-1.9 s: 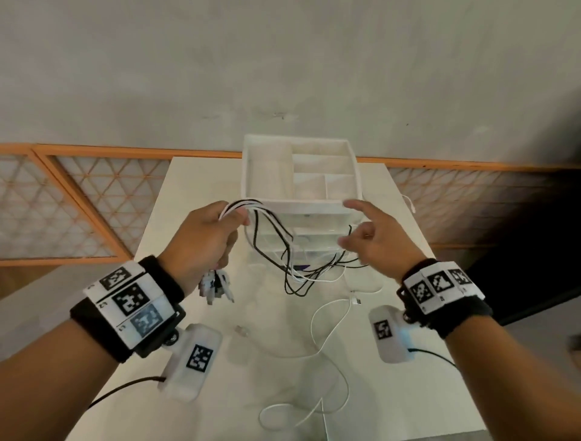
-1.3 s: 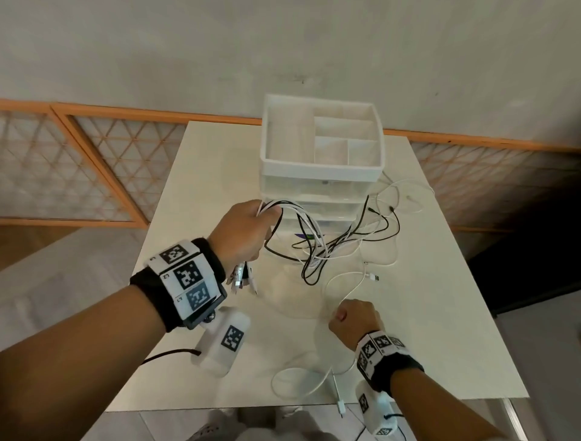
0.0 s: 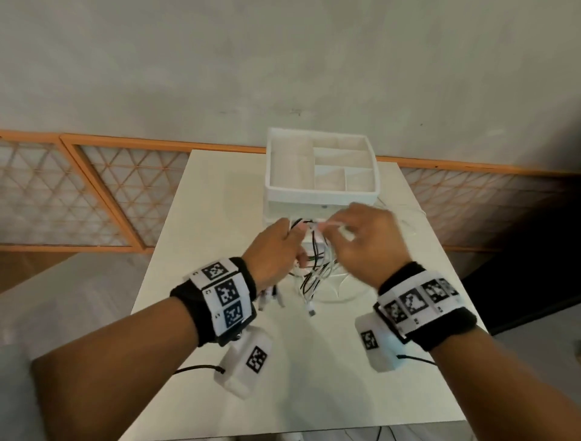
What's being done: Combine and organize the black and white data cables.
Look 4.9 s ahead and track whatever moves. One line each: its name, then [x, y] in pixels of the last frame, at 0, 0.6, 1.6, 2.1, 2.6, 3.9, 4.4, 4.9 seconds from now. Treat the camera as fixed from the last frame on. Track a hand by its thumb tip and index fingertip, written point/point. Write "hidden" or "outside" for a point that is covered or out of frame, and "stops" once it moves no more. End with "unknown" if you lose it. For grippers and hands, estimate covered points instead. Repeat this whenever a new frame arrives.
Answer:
bundle of black and white data cables: [310, 255] [300, 238] [291, 246] [302, 250] [298, 256] [289, 263] [298, 245] [325, 251]
white data cable: [331, 277] [302, 296] [392, 202] hidden hidden hidden hidden hidden
white data cable: hidden hidden [426, 339] [426, 339] [365, 290] [353, 207] hidden hidden
left hand: [304, 222]/[300, 241] [294, 211]/[297, 225] [247, 214]/[242, 223] [262, 229]/[252, 241] [254, 231]/[250, 240] [241, 258]/[234, 270] [272, 224]/[263, 240] [288, 244]/[289, 268]
right hand: [323, 221]/[320, 231] [292, 235]/[292, 243] [416, 188]/[415, 195] [365, 308]/[364, 299] [360, 255]/[359, 247] [401, 158]/[399, 164] [355, 239]/[358, 204] [375, 250]/[374, 241]

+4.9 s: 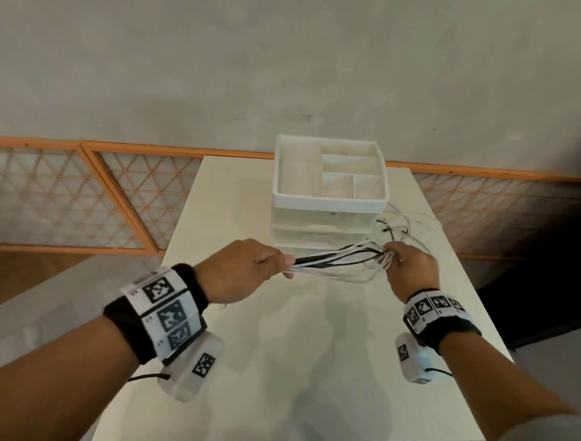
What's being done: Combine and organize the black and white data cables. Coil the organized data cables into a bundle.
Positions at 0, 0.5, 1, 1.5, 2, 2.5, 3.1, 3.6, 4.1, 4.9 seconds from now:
bundle of black and white data cables: [331, 259] [315, 271] [338, 254] [332, 260] [331, 261] [324, 267] [318, 275] [312, 259] [310, 253] [310, 235]
left hand: [293, 253]/[294, 276] [306, 286]/[303, 286] [297, 288]/[287, 251] [292, 266]/[292, 276] [309, 266]/[308, 259] [297, 226]/[291, 220] [315, 223]/[318, 223] [289, 222]/[284, 270] [307, 215]/[285, 254] [278, 174]/[245, 201]
right hand: [384, 259]/[382, 250] [311, 277]/[307, 250] [326, 262]/[321, 262] [315, 271]/[322, 277] [309, 276]/[316, 274] [303, 272]/[313, 286] [286, 282]/[302, 289] [315, 268]/[311, 263] [323, 273]/[331, 273] [340, 286]/[339, 285]

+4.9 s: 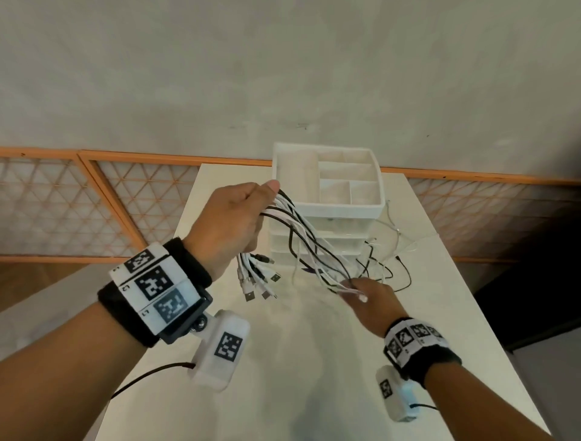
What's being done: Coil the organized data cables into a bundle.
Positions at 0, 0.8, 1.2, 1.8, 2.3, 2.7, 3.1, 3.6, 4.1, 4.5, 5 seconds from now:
bundle of black and white data cables: [309, 241] [312, 257] [308, 245] [322, 242] [313, 242] [314, 246] [304, 262] [306, 253] [304, 243] [305, 250] [319, 232]
left hand: [277, 182]/[246, 209] [257, 191]/[243, 222] [215, 166]/[222, 182] [243, 179]/[246, 205] [218, 188]/[229, 203] [292, 202]/[288, 225] [288, 221]/[290, 238] [285, 182]/[263, 222] [248, 158]/[228, 193] [241, 182]/[226, 214] [310, 194]/[299, 226]
right hand: [339, 291]/[338, 290] [392, 235]/[382, 227] [398, 266]/[398, 278] [434, 242]/[423, 226] [399, 249]/[417, 236] [327, 222]/[328, 194] [303, 255]/[308, 250] [407, 222]/[395, 244] [413, 267]/[403, 271] [436, 239]/[431, 211] [308, 238]/[300, 219]

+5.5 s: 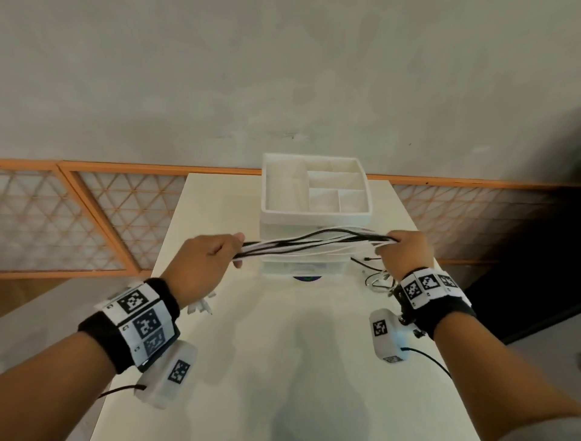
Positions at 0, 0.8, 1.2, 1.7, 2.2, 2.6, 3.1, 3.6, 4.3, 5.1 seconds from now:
bundle of black and white data cables: [313, 242] [336, 200] [312, 201] [314, 217] [299, 206] [298, 199] [318, 206] [307, 201] [308, 201] [312, 217]
left hand: [240, 229]/[238, 267] [310, 175]/[309, 216] [264, 164]/[262, 203] [304, 192]/[290, 220] [270, 155]/[268, 186] [267, 150]/[267, 181] [310, 181]/[300, 215] [284, 154]/[253, 193] [269, 149]/[249, 187] [308, 183]/[268, 209]
right hand: [376, 244]/[375, 251] [338, 231]/[350, 236] [353, 243]/[364, 243] [313, 228]/[313, 209] [339, 271]/[357, 292] [403, 261]/[397, 251] [315, 224]/[319, 212] [352, 278]/[352, 288] [393, 288]/[407, 263] [322, 270]/[319, 273]

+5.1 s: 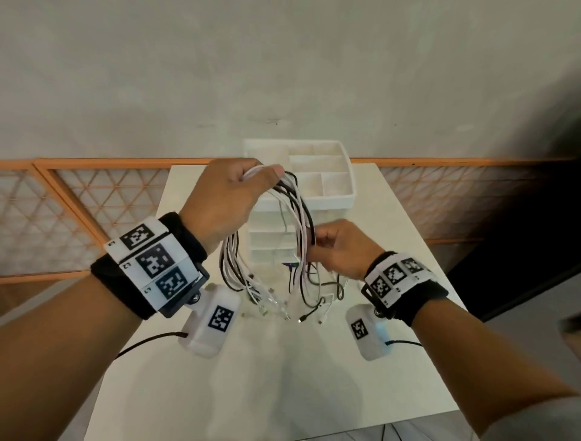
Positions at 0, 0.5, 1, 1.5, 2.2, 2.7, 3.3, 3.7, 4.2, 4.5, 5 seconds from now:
bundle of black and white data cables: [292, 200] [292, 203] [292, 236] [276, 216] [285, 199] [281, 190] [309, 213] [326, 205] [336, 168] [335, 189] [357, 291]
left hand: [284, 164]/[244, 193] [257, 160]/[225, 195] [269, 189]/[238, 210] [219, 162]/[201, 197] [261, 156]/[256, 189] [242, 131]/[243, 164] [314, 186]/[290, 210] [293, 200]/[283, 241] [266, 199]/[261, 227] [267, 196]/[260, 218] [278, 263]/[268, 284]
right hand: [306, 254]/[304, 257] [393, 215]/[383, 216] [375, 215]/[369, 222] [396, 264]/[392, 266] [365, 238]/[363, 212] [346, 270]/[354, 278] [288, 222]/[294, 201] [366, 195]/[386, 214] [408, 99]/[403, 112] [405, 166]/[400, 154] [391, 291]/[381, 266]

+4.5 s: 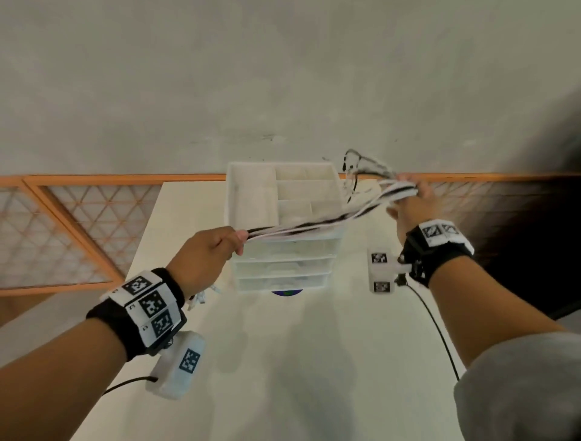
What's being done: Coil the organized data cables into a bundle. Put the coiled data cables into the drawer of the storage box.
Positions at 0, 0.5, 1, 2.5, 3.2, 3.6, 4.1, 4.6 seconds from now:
bundle of black and white data cables: [322, 221] [346, 337] [345, 349] [320, 370] [330, 374] [334, 368] stops
left hand: [244, 231]/[237, 256] [259, 303]/[246, 328] [265, 366]/[252, 376] [203, 309]/[233, 347] [239, 329]/[236, 372] [240, 350]/[231, 363] [247, 348]/[243, 344] [237, 309]/[238, 302]
right hand: [401, 193]/[396, 181] [387, 328]/[378, 298] [297, 358]/[310, 372] [229, 365]/[213, 346] [240, 370]/[239, 371] [228, 396]/[241, 372] [239, 367]/[239, 358] [234, 380]/[247, 392]

